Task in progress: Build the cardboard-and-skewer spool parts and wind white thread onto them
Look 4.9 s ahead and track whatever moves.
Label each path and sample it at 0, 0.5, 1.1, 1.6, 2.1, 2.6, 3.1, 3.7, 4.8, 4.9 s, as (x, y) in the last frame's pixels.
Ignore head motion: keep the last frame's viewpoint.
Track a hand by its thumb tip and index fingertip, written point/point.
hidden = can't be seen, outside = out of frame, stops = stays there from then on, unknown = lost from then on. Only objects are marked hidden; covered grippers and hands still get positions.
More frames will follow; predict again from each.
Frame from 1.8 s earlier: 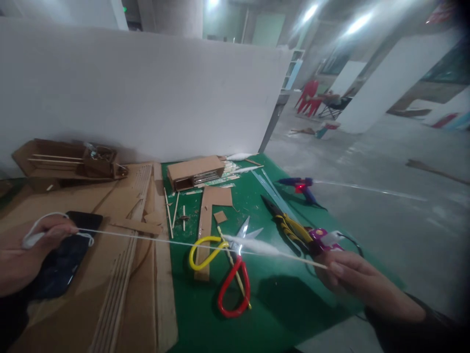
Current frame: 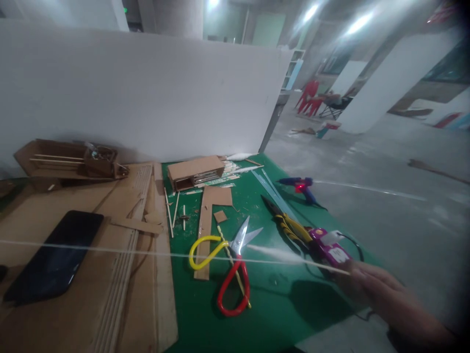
wooden skewer wound with white thread: hidden (288, 269) (242, 270) (225, 259) (227, 267) (236, 284) (239, 284) (251, 256) (260, 253) (267, 264)
small ball of white thread: hidden hidden (170, 301) (221, 325) stops

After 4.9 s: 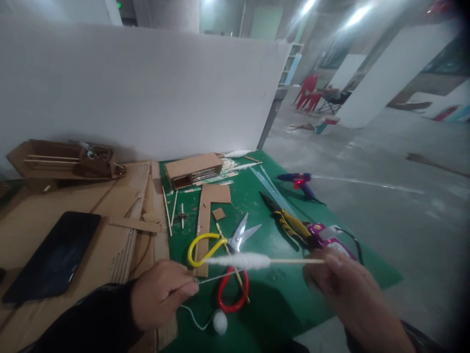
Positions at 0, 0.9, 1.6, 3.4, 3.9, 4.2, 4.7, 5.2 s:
wooden skewer wound with white thread: (264, 261) (272, 256) (275, 276) hidden hidden (314, 210) (242, 211) (238, 217)
small ball of white thread: (220, 322) (220, 322) (220, 322) (220, 322) (199, 307) (189, 299) stops
left hand: (196, 281)/(179, 300) (195, 281)/(177, 300) (190, 265)/(178, 287) (160, 249)/(153, 269) unknown
right hand: (327, 252)/(330, 286) (338, 250)/(337, 278) (332, 261)/(335, 286) unknown

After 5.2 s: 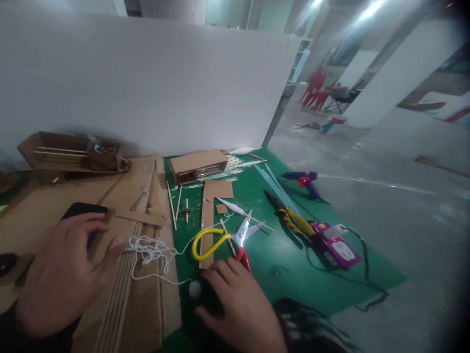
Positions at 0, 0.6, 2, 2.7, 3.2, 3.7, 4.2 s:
small ball of white thread: (195, 289) (204, 251) (209, 237) (205, 239) (204, 236) (204, 239) (203, 243)
right hand: (204, 302)/(203, 277) (204, 260)/(198, 248) (206, 243)/(207, 225) (204, 246)/(199, 234) (204, 239)/(198, 230) (204, 240)/(197, 227) (201, 247)/(195, 232)

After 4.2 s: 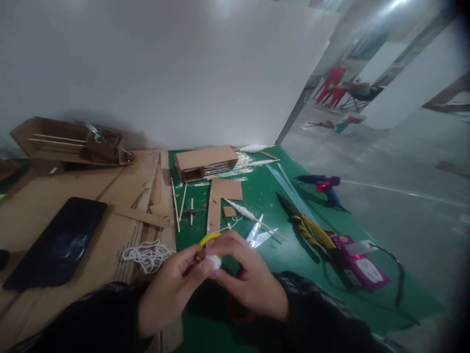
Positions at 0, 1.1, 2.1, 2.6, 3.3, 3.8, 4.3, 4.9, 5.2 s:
small ball of white thread: (213, 263) (214, 258) (210, 261) (205, 255) (210, 264) (208, 284) (211, 273) (213, 256) (213, 270)
left hand: (215, 256)/(217, 263) (214, 260)/(222, 260) (213, 263)/(212, 261) (207, 264)/(199, 253) (201, 267)/(203, 269) (199, 256)/(198, 269) (208, 262)/(201, 277) (207, 277)/(206, 288) (206, 277)/(202, 287)
right hand: (212, 272)/(205, 251) (214, 270)/(207, 251) (218, 260)/(216, 258) (224, 248)/(218, 240) (207, 275)/(204, 265) (213, 297)/(208, 273) (213, 285)/(207, 260) (211, 264)/(211, 251) (210, 287)/(214, 269)

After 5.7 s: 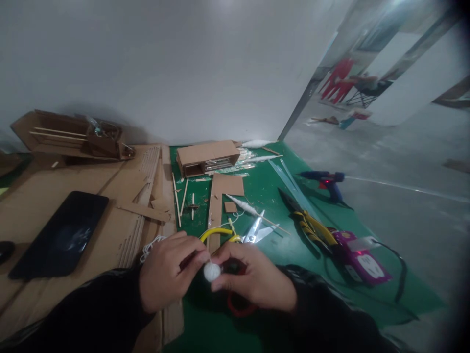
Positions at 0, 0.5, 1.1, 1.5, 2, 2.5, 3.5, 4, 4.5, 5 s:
small ball of white thread: (212, 272) (216, 261) (217, 257) (212, 274) (216, 272) (218, 255) (215, 278) (216, 276) (222, 254) (219, 259)
left hand: (205, 252)/(204, 261) (212, 255)/(209, 267) (206, 270)/(204, 281) (204, 258)/(202, 266) (210, 255)/(209, 267) (216, 273)/(213, 285) (206, 256)/(206, 266) (212, 256)/(210, 268) (213, 264)/(208, 277) (208, 264)/(216, 263)
right hand: (210, 290)/(214, 268) (213, 276)/(207, 254) (210, 276)/(216, 252) (208, 296)/(213, 272) (212, 294)/(208, 266) (211, 270)/(215, 252) (212, 300)/(213, 272) (216, 291)/(209, 260) (217, 265)/(216, 248) (212, 272)/(212, 259)

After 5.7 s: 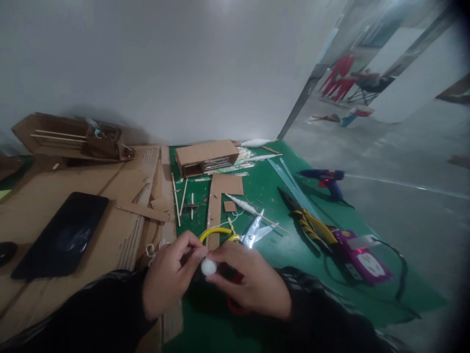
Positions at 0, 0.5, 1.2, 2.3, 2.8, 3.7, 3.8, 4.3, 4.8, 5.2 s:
small ball of white thread: (209, 267) (207, 267) (217, 255) (211, 282) (212, 269) (209, 270) (209, 271) (207, 277) (210, 260) (212, 254)
left hand: (205, 247)/(201, 257) (206, 245)/(198, 259) (216, 257)/(214, 269) (201, 251)/(200, 261) (210, 260)/(207, 267) (203, 261)/(197, 267) (201, 258)/(199, 264) (206, 253)/(204, 260) (210, 248)/(205, 259) (217, 265)/(214, 279)
right hand: (209, 277)/(204, 262) (207, 278)/(200, 253) (212, 268)/(210, 246) (210, 299)/(207, 266) (212, 284)/(204, 261) (205, 282)/(201, 265) (206, 283)/(200, 265) (210, 290)/(208, 270) (212, 274)/(201, 256) (214, 263)/(203, 246)

